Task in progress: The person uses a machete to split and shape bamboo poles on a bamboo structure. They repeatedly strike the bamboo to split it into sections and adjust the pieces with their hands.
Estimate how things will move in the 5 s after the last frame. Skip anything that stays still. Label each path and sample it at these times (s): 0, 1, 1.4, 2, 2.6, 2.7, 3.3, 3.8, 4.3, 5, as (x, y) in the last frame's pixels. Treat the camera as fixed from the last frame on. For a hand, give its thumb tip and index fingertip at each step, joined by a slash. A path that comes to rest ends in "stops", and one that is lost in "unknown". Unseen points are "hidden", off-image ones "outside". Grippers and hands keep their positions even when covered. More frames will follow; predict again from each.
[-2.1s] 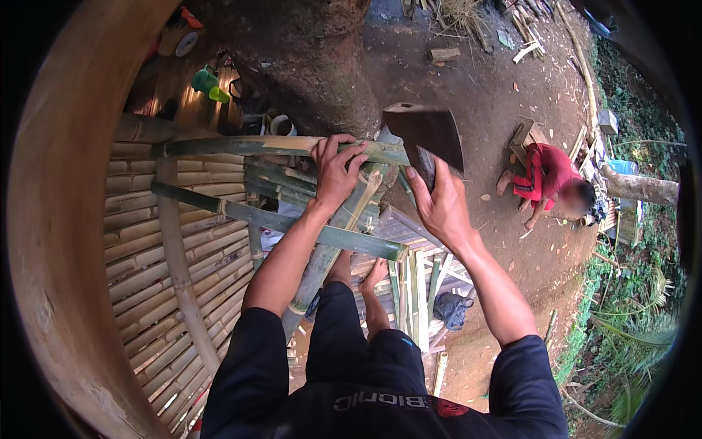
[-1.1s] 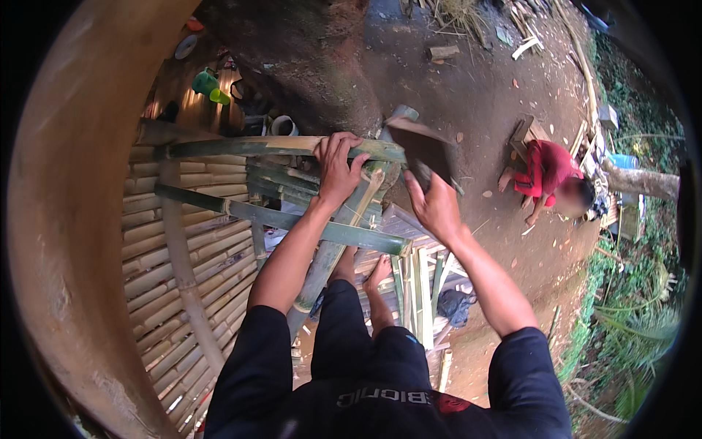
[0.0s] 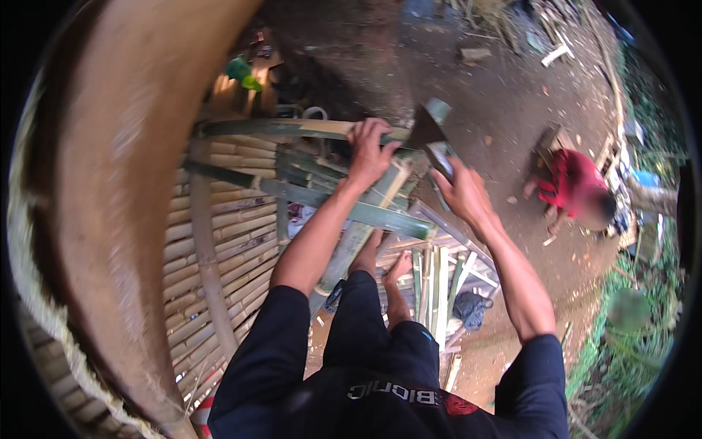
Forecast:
axe with wooden handle: (434, 146) (463, 215) (473, 222) (505, 262) (535, 341) (529, 338) (517, 342) (513, 339) (509, 336) (457, 262)
green split bamboo slat: (313, 128) (332, 123) (342, 129) (328, 98) stops
left hand: (396, 143)/(389, 131) (235, 131)/(218, 123) (247, 131)/(234, 114) (337, 308)/(339, 303) (346, 335)/(352, 323) (349, 328)/(354, 316) (352, 300)/(351, 294) (324, 366)/(325, 360) (320, 376)/(326, 364) (272, 259)/(277, 256)
right hand: (436, 177)/(447, 168) (436, 232)/(442, 227) (444, 234)/(450, 231) (481, 273)/(483, 263) (510, 352)/(514, 342) (503, 352)/(509, 342) (492, 359)/(495, 348) (490, 356)/(491, 347) (487, 353)/(487, 344) (451, 290)/(458, 263)

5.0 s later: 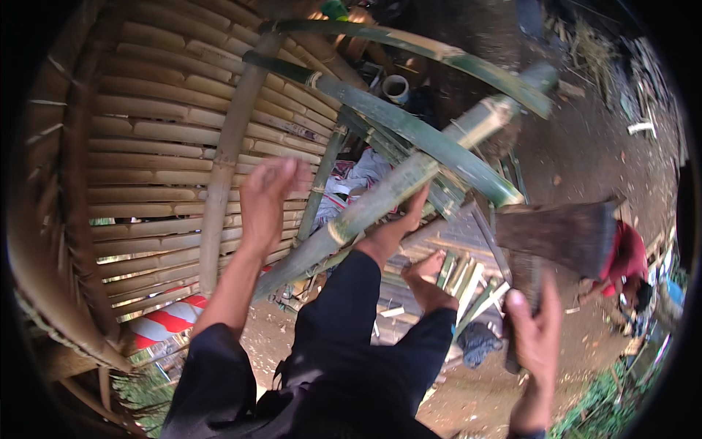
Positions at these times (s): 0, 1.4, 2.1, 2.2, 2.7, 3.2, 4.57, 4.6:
axe with wooden handle: (531, 258) (261, 6) (256, 9) (254, 11) (254, 13) (253, 7) (290, 12) (288, 12)
left hand: (290, 161)/(298, 163) (261, 24)/(262, 22) (265, 23)/(264, 22) (266, 24)/(264, 23) (266, 24)/(265, 23) (262, 25)/(266, 23) (254, 24)/(258, 23) (255, 24)/(259, 24)
right hand: (513, 292)/(528, 262) (270, 17)/(278, 6) (267, 20)/(271, 9) (265, 18)/(269, 8) (265, 22)/(273, 13) (262, 17)/(268, 5) (287, 19)/(298, 15) (287, 19)/(298, 15)

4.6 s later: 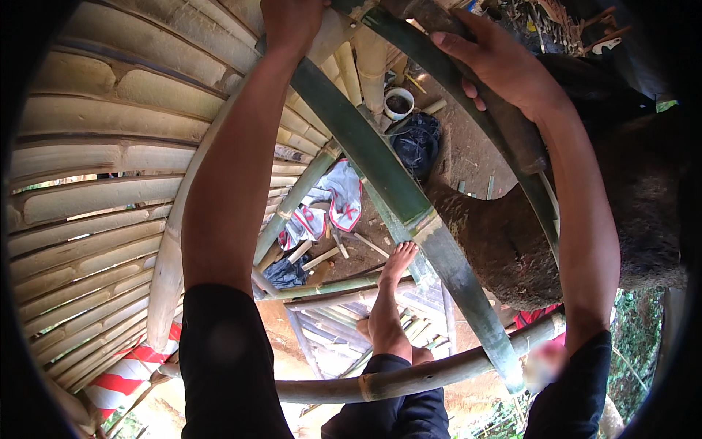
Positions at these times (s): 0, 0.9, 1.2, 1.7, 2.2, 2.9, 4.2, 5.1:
axe with wooden handle: (431, 16) (421, 14) (425, 14) (424, 11) (424, 7) outside outside (406, 5)
right hand: (430, 35)/(434, 30) (425, 43)/(431, 40) (426, 40)/(432, 40) (426, 39)/(428, 41) (431, 37)/(437, 38) outside outside (415, 39)/(426, 37)

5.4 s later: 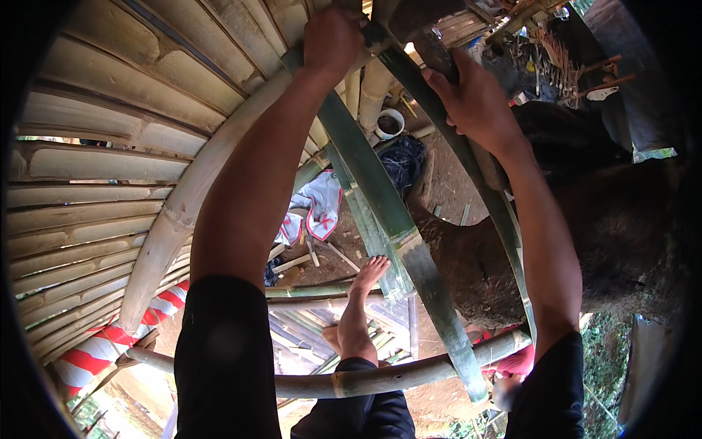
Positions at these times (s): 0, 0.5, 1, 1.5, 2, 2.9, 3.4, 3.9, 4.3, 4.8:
axe with wooden handle: (426, 38) (408, 13) outside (406, 6) (411, 3) (427, 61) (424, 58) (422, 58) (406, 12) (404, 15)
left hand: (353, 21)/(361, 15) (358, 24)/(363, 17) (359, 26)/(363, 17) (360, 24)/(367, 21) (361, 25)/(362, 19) (352, 24)/(354, 18) (356, 37)/(362, 28) (357, 24)/(359, 19) stops
right hand: (428, 70)/(444, 65) (402, 31)/(420, 13) (412, 13)/(434, 11) (406, 31)/(425, 19) (408, 29)/(428, 22) (428, 92)/(444, 83) (426, 97)/(448, 87) (427, 91)/(446, 84) (404, 34)/(426, 30) (402, 40)/(425, 34)

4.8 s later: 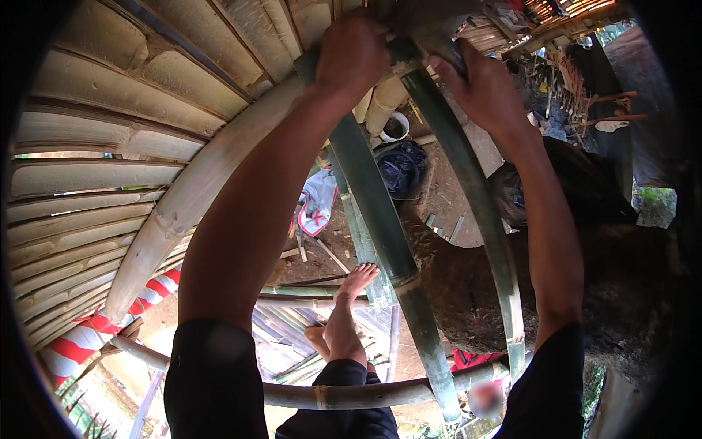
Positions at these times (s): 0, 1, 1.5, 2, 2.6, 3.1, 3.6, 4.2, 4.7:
axe with wooden handle: (439, 33) (443, 33) (460, 30) (463, 40) (480, 95) (486, 100) (474, 100) (494, 86) (455, 34)
green split bamboo slat: (477, 192) (477, 192) (477, 192) (477, 192) (481, 205) (484, 200) (481, 200) (485, 206) (479, 194)
left hand: (383, 38)/(392, 33) (375, 39)/(384, 32) (378, 36)/(389, 27) (374, 31)/(387, 23) (437, 75)/(425, 74) (438, 80)/(421, 76) (434, 80)/(416, 81) (439, 81)/(418, 80) (442, 82)/(421, 80)
right hand: (433, 61)/(457, 57) (435, 54)/(453, 38) (449, 51)/(465, 50) (454, 64)/(473, 63) (476, 121)/(476, 131) (482, 121)/(478, 133) (474, 122)/(472, 133) (485, 114)/(493, 117) (447, 55)/(469, 53)

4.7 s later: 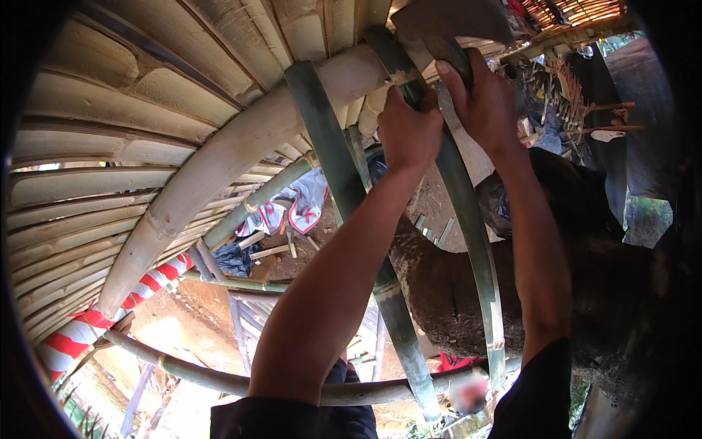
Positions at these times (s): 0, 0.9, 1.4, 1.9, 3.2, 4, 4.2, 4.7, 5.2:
axe with wooden handle: (448, 44) (451, 46) (438, 47) (457, 27) (451, 32) (433, 43) (457, 27) (451, 41) (464, 43)
left hand: (431, 92)/(411, 88) (431, 97)/(412, 96) (433, 98)/(412, 96) (435, 96)/(414, 92) (428, 90)/(416, 91) (429, 101)/(414, 103) (426, 98)/(413, 101) (424, 94)/(409, 96) (430, 93)/(413, 93)
right hand: (437, 66)/(462, 63) (440, 70)/(457, 63) (439, 69)/(464, 64) (442, 47)/(470, 51) (442, 60)/(469, 63) (423, 65)/(454, 60) (436, 50)/(461, 55) (442, 61)/(462, 64) (450, 70)/(467, 74)

